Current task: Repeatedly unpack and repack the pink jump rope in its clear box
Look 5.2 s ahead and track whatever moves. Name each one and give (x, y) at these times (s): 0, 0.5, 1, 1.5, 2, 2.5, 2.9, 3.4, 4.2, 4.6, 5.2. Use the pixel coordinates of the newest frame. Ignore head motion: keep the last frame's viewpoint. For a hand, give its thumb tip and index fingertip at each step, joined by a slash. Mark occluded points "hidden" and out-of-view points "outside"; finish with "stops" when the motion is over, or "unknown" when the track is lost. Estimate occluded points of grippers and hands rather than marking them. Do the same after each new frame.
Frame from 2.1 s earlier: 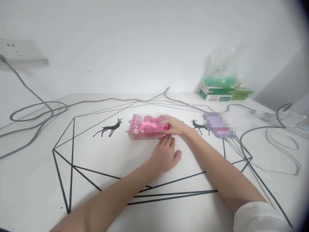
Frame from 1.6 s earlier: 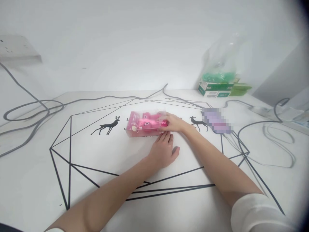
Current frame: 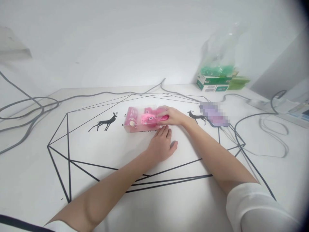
pink jump rope: (154, 117) (155, 117) (156, 117) (156, 118) (157, 117) (155, 118) (159, 118) (158, 117) (167, 111) (170, 101) (163, 104)
left hand: (175, 142)/(171, 130) (175, 142)/(171, 130) (175, 142)/(170, 130) (175, 142)/(170, 130) (175, 142)/(170, 130) (175, 142)/(170, 130) (176, 142)/(171, 131) (175, 143)/(170, 130) (176, 142)/(171, 130) (179, 148)/(174, 133) (153, 110)/(145, 102)

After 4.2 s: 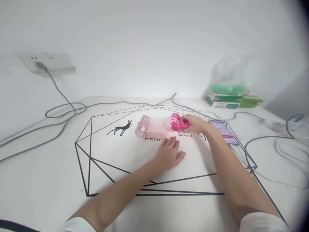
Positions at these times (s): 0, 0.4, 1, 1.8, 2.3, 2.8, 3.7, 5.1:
pink jump rope: (177, 123) (181, 116) (175, 118) (159, 117) (155, 120) (154, 125) stops
left hand: (184, 153)/(179, 142) (186, 160)/(182, 145) (166, 123)/(159, 114) (158, 118)/(152, 106) (150, 119)/(149, 103) (149, 122)/(149, 102) (153, 120)/(150, 106) (151, 121)/(151, 106)
right hand: (183, 131)/(183, 124) (189, 125)/(188, 118) (181, 127)/(180, 119) (164, 120)/(162, 116) (159, 121)/(160, 121) (159, 131)/(154, 130) (156, 136)/(152, 128) (159, 142)/(156, 138)

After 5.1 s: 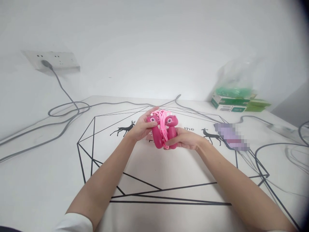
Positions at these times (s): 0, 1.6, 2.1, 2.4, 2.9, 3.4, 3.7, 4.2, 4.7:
pink jump rope: (163, 129) (167, 130) (169, 125) (169, 122) (169, 123) (171, 123) (175, 123) (187, 121) (188, 125)
clear plastic box with pink label: (154, 134) (154, 134) (154, 134) (154, 134) (154, 134) (154, 134) (154, 134) (159, 128) (160, 129)
left hand: (158, 123)/(158, 107) (167, 120)/(166, 110) (168, 117)/(162, 114) (166, 114)/(159, 113) (167, 116)/(159, 115) unknown
right hand: (167, 146)/(163, 141) (173, 145)/(168, 140) (177, 132)/(173, 123) (177, 121)/(175, 117) (182, 111)/(180, 117) (183, 110)/(181, 115) (186, 113)/(189, 115) (197, 113)/(199, 114) (198, 116)/(200, 117)

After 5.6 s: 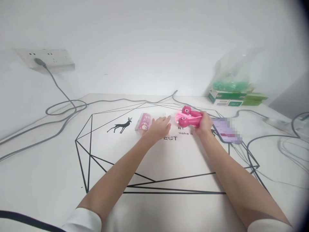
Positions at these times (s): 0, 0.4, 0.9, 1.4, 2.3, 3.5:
pink jump rope: (188, 118) (181, 122) (173, 125) (171, 126) (166, 125) (160, 124)
right hand: (201, 112)/(202, 113) (191, 113)/(192, 114) (182, 116)/(183, 117) (179, 116)/(180, 117) (173, 116)/(171, 116) (168, 120)/(168, 116)

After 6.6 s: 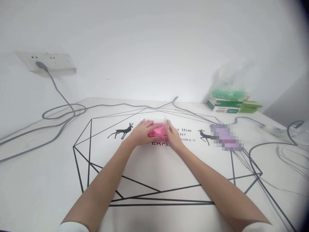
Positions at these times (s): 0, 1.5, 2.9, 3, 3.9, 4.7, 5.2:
left hand: (159, 138)/(158, 126) (167, 135)/(170, 125) (169, 134)/(171, 126) (169, 134)/(171, 126) (168, 135)/(171, 132) (168, 139)/(168, 129) (157, 137)/(157, 125)
right hand: (166, 123)/(166, 119) (169, 128)/(169, 116) (173, 130)/(168, 122) (174, 129)/(168, 122) (173, 128)/(169, 125) (170, 133)/(166, 128) (166, 132)/(161, 125)

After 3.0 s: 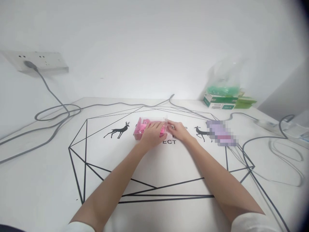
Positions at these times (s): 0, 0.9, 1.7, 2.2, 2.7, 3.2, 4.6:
left hand: (164, 132)/(166, 124) (164, 133)/(167, 130) (164, 137)/(164, 127) (153, 136)/(153, 123) (155, 136)/(156, 124) (167, 140)/(167, 135) (154, 131)/(156, 124)
right hand: (169, 127)/(164, 120) (169, 126)/(165, 123) (166, 131)/(162, 126) (161, 130)/(156, 123) (165, 132)/(164, 118) (170, 136)/(166, 118) (163, 121)/(165, 114)

